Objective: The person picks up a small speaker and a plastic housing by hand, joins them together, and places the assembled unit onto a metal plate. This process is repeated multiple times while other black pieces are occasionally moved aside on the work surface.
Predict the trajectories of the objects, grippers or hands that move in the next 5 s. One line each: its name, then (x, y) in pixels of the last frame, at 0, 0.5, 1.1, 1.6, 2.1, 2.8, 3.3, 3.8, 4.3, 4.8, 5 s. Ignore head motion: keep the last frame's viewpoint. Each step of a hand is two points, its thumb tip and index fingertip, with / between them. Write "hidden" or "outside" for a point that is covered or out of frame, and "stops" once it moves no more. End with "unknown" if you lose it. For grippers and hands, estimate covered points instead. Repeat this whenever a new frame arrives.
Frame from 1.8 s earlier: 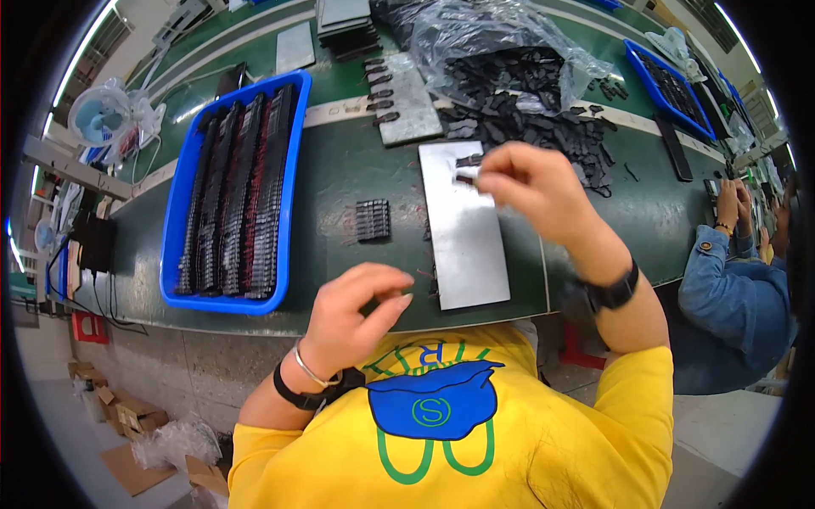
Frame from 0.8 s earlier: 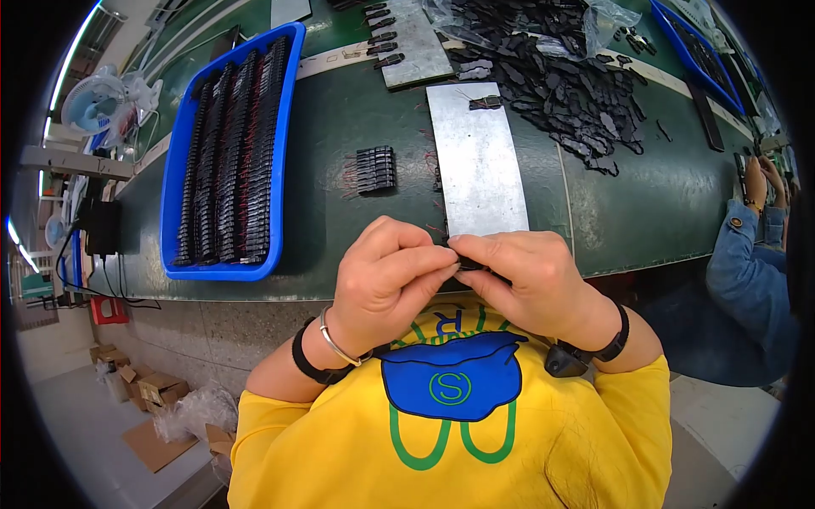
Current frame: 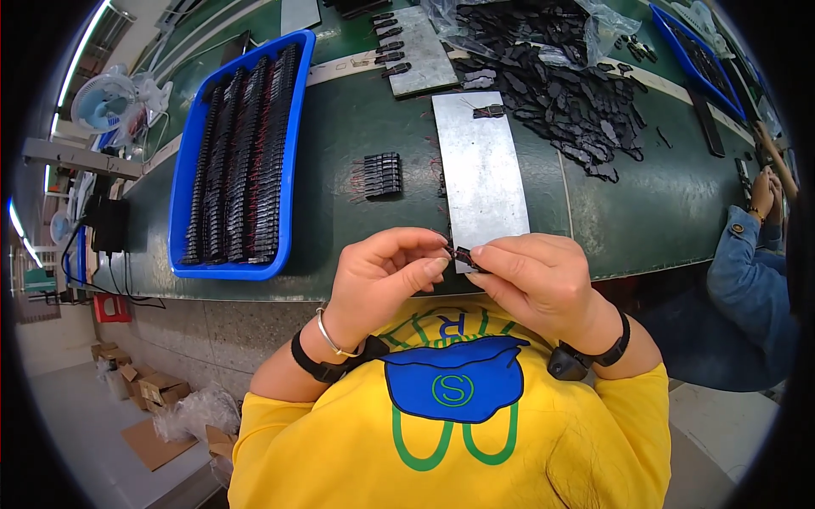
small black speaker module with red wires: (465, 257) (459, 260) (465, 280) (452, 282) (456, 270) (462, 254) (458, 269) (455, 270) (456, 274) (458, 287) (458, 291)
flat black plastic housing cover: hidden hidden hidden (578, 155) (561, 189) (566, 204) (463, 265) (460, 266) (457, 270) (459, 284) (460, 287)
left hand: (436, 264)/(441, 247) (444, 251)/(452, 246) (431, 264)/(439, 268) (418, 267)/(428, 269) unknown
right hand: (480, 277)/(480, 256) (479, 274)/(475, 258) (492, 280)/(494, 258) (585, 162)/(582, 145) (573, 199)/(572, 184) (568, 223)/(570, 204) (481, 279)/(481, 261) (478, 278)/(475, 260) (471, 281)/(471, 260) (467, 296)/(469, 277) (470, 295)/(474, 281)

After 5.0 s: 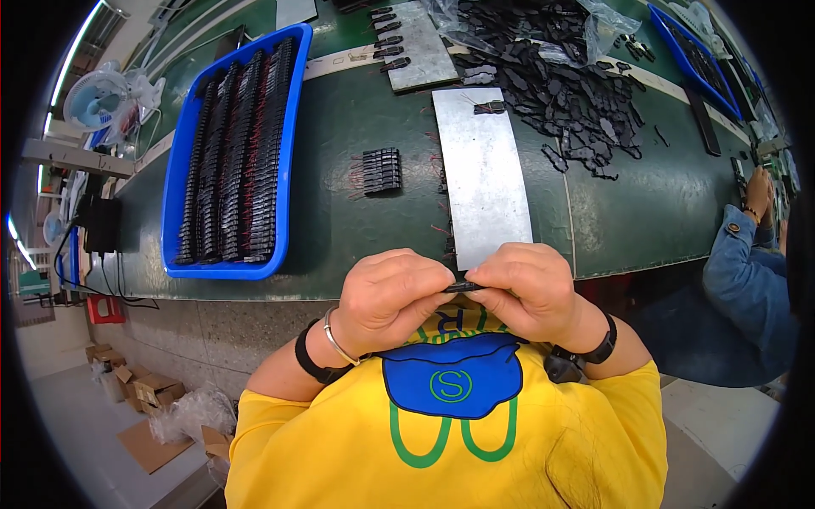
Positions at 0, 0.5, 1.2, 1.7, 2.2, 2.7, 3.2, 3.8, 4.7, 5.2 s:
small black speaker module with red wires: (461, 289) (459, 284) (462, 284) (464, 288) (461, 290) (460, 282) (453, 277) (383, 196) stops
flat black plastic housing cover: (462, 285) (460, 281) (463, 282) (465, 285) (463, 287) (461, 280) (454, 275) (383, 193) stops
small black speaker module with red wires: (490, 108) (490, 108) (490, 108) (490, 108) (490, 108) (490, 108) (490, 108) (490, 108) (483, 186) (471, 262)
left hand: (451, 295)/(453, 280) (447, 293)/(451, 272) (442, 295)/(444, 278) (447, 298)/(450, 279) (450, 302)/(452, 285) (440, 289)/(441, 269) (431, 282)/(433, 264) (374, 207)/(371, 196) (427, 260)/(432, 244) (445, 260)/(450, 244)
right hand: (472, 293)/(477, 279) (469, 291)/(475, 278) (468, 292)/(470, 272) (469, 297)/(472, 278) (461, 297)/(475, 282) (468, 297)/(472, 266) (470, 281)/(476, 267) (535, 182)/(537, 163) (493, 199)/(499, 175) (472, 276)/(473, 248)

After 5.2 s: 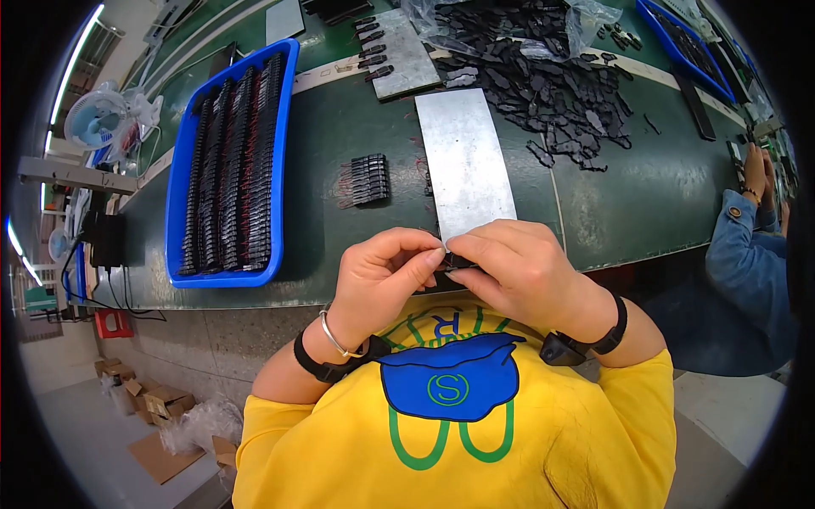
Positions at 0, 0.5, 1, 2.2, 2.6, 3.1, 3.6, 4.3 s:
small black speaker module with red wires: (456, 261) (452, 263) (448, 256) (437, 282) (441, 283) (446, 275) (450, 268) (447, 267)
flat black plastic housing cover: hidden hidden hidden (595, 166) (583, 164) (586, 168) (601, 184) (456, 264)
left hand: (434, 261)/(437, 245) (432, 271)/(438, 262) (427, 258)/(438, 245) (401, 265)/(410, 268) (402, 265)/(413, 266) unknown
right hand: (460, 275)/(458, 248) (464, 277)/(460, 257) (472, 276)/(466, 260) (601, 173)/(601, 151) (598, 180)/(601, 164) (587, 178)/(592, 161) (595, 197)/(598, 177) (472, 275)/(468, 255)

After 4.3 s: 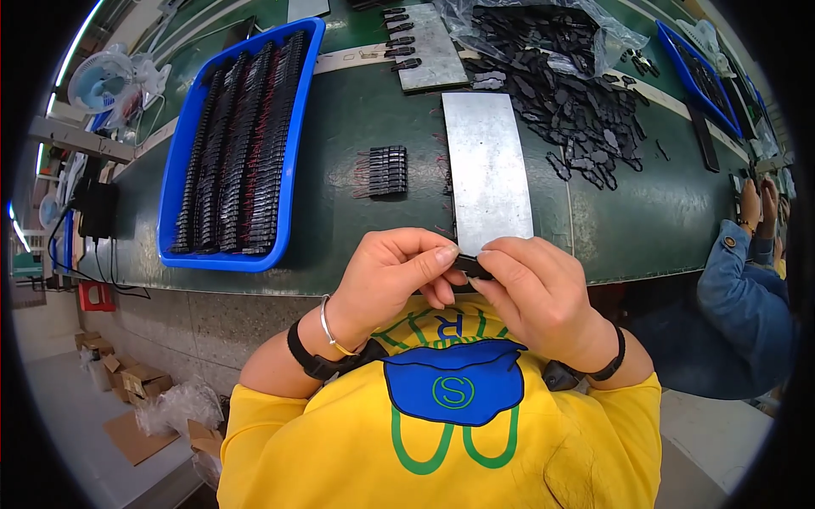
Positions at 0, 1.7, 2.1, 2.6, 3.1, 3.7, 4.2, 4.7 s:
small black speaker module with red wires: (467, 268) (459, 282) (456, 287) (456, 285) (438, 263) (387, 200) stops
flat black plastic housing cover: (474, 266) (460, 280) (457, 283) (457, 281) (439, 261) (387, 197) stops
rectangular metal plate with black underside: (489, 174) (489, 174) (489, 174) (489, 174) (489, 174) (489, 177) (538, 161) (595, 128)
left hand: (444, 250)/(457, 253) (449, 290)/(448, 272) (447, 295)/(447, 270) (437, 289)/(437, 275) (413, 264)/(416, 253) (372, 208)/(373, 196) (392, 242)/(394, 230) (414, 276)/(418, 269)
right hand: (487, 279)/(489, 259) (469, 291)/(475, 277) (477, 293)/(480, 281) (469, 296)/(475, 279) (466, 284)/(482, 268) (467, 278)/(481, 219) (575, 253)/(592, 190) (706, 221)/(671, 159)

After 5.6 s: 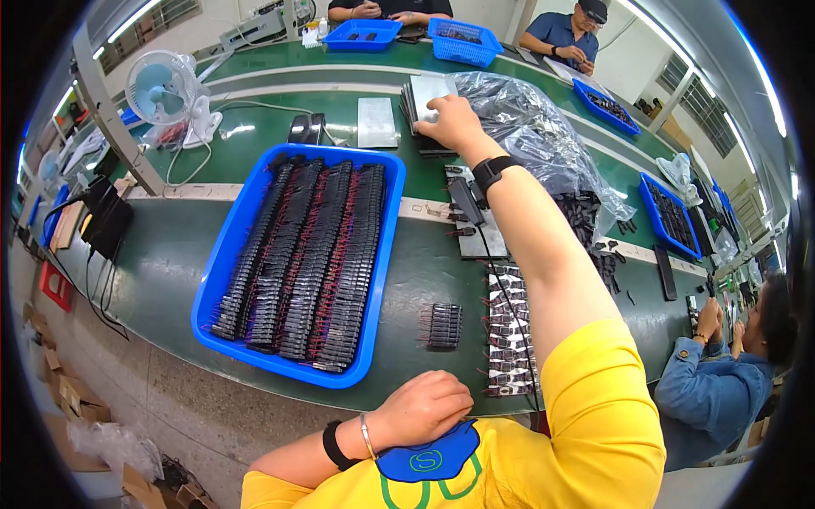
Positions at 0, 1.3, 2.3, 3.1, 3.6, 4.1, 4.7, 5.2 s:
left hand: (466, 411)/(471, 402) (473, 400)/(477, 381) (493, 401)/(500, 382) (488, 396)/(496, 387) (483, 392)/(489, 381) (498, 387)/(502, 374) (482, 381)/(484, 381) (481, 390)/(481, 394)
right hand: (418, 118)/(431, 106) (505, 397)/(513, 385) (514, 398)/(525, 386) (502, 399)/(512, 382) (508, 397)/(516, 387) (515, 401)/(520, 384) (513, 404)/(514, 389) (507, 408)/(512, 395)

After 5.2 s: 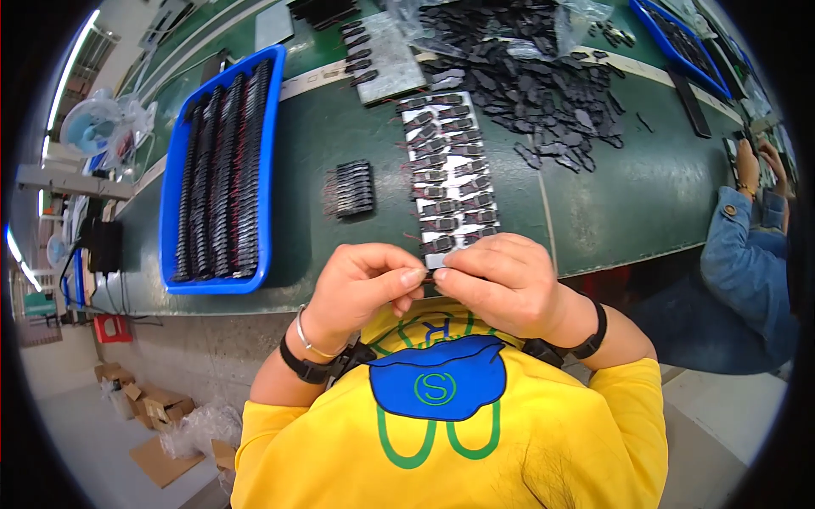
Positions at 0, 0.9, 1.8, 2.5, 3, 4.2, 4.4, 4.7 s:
small black speaker module with red wires: (433, 276) (435, 293) (437, 294) (436, 296) (446, 279) (444, 282) stops
flat black plastic housing cover: hidden (524, 154) (534, 185) (602, 220) (513, 288) (447, 279) (443, 277) (439, 281)
left hand: (413, 271)/(419, 276) (407, 283)/(410, 289) (406, 288)/(411, 290) (403, 291)/(408, 291) (414, 271)/(418, 277) (422, 280)/(429, 278) (428, 294)/(427, 277) (427, 301)/(425, 282)
right hand: (456, 293)/(445, 275) (535, 166)/(534, 151) (544, 194)/(540, 174) (594, 239)/(589, 216) (528, 296)/(527, 276) (462, 288)/(460, 271) (462, 288)/(459, 273) (464, 292)/(462, 280)

